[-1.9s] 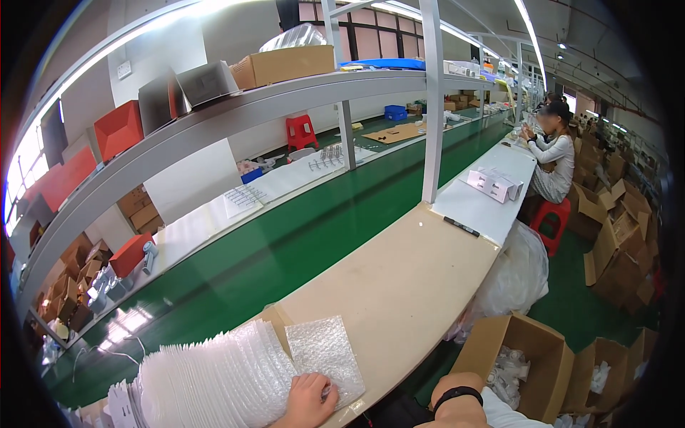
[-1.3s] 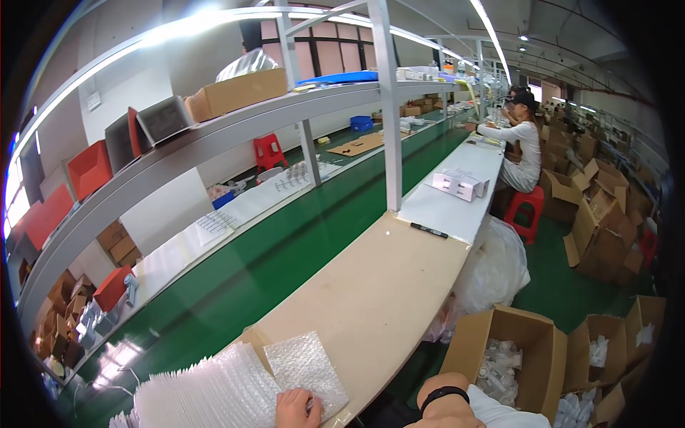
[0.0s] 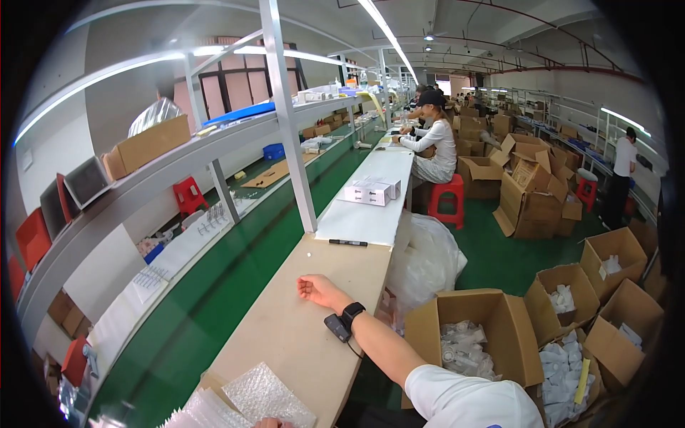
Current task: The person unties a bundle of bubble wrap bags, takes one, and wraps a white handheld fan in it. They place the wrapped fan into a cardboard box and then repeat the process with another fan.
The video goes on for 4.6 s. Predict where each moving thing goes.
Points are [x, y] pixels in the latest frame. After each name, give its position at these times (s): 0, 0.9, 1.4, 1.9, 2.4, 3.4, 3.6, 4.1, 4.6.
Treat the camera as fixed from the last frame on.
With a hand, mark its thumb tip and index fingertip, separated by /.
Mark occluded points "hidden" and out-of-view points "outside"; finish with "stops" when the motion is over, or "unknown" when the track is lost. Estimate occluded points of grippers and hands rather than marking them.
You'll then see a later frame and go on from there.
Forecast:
left hand: [289, 427]/outside outside [297, 427]/[290, 427] [305, 425]/[296, 423] [302, 427]/[294, 425] outside stops
right hand: [303, 276]/[301, 281] [305, 277]/[303, 282] [312, 274]/[310, 278] [320, 265]/[317, 267] [319, 266]/[316, 269] unknown

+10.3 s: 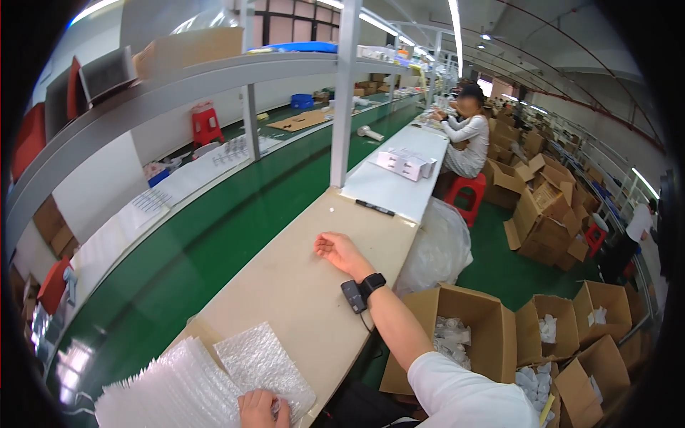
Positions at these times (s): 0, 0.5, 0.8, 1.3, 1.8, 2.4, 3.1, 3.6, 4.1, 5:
left hand: [283, 401]/[277, 405] [292, 403]/[284, 400] [294, 398]/[286, 394] [297, 398]/[290, 394] [289, 405]/[283, 401] [283, 406]/[279, 405] [282, 406]/[279, 406] [282, 405]/[277, 405] stops
right hand: [325, 234]/[321, 238] [337, 226]/[332, 227] [349, 205]/[342, 208] [349, 203]/[345, 205] [335, 227]/[329, 229] [334, 227]/[336, 233] [318, 238]/[320, 246] [311, 252]/[312, 256] [295, 241]/[297, 235] [285, 252]/[288, 234]

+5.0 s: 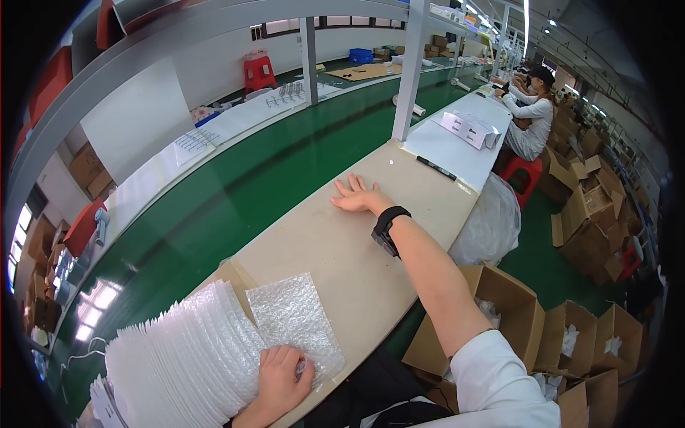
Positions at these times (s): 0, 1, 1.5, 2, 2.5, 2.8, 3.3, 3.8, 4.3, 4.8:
left hand: [309, 364]/[301, 364] [305, 360]/[296, 363] [307, 361]/[298, 359] [306, 361]/[301, 355] [306, 363]/[298, 364] [292, 346]/[289, 351] [308, 351]/[302, 352] stops
right hand: [333, 200]/[338, 182] [353, 184]/[350, 185] [350, 194]/[350, 194] [356, 190]/[357, 186] [366, 174]/[359, 178] [376, 174]/[369, 177] stops

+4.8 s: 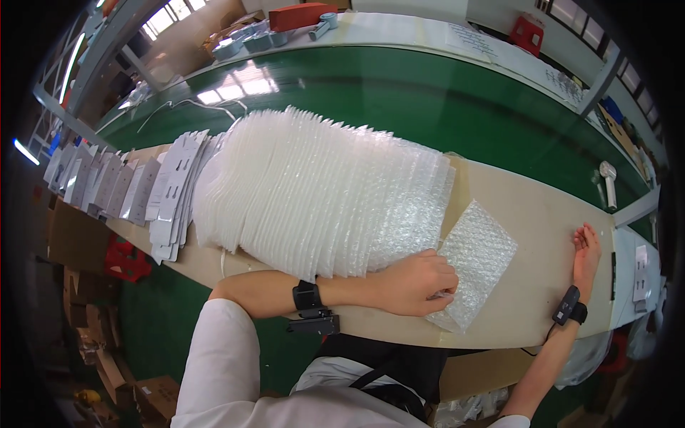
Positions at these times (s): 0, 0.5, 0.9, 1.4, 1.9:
clear bubble wrap bag: [474, 264] [462, 269] [461, 265] [461, 264] [453, 250]
left hand: [448, 302]/[443, 297] [435, 302]/[432, 296] [432, 298]/[429, 292] [431, 294]/[426, 289] [416, 279]/[413, 276]
right hand: [587, 229]/[584, 223] [580, 230]/[578, 224] [580, 228]/[577, 222] [579, 228]/[577, 222] [574, 222]/[572, 218]

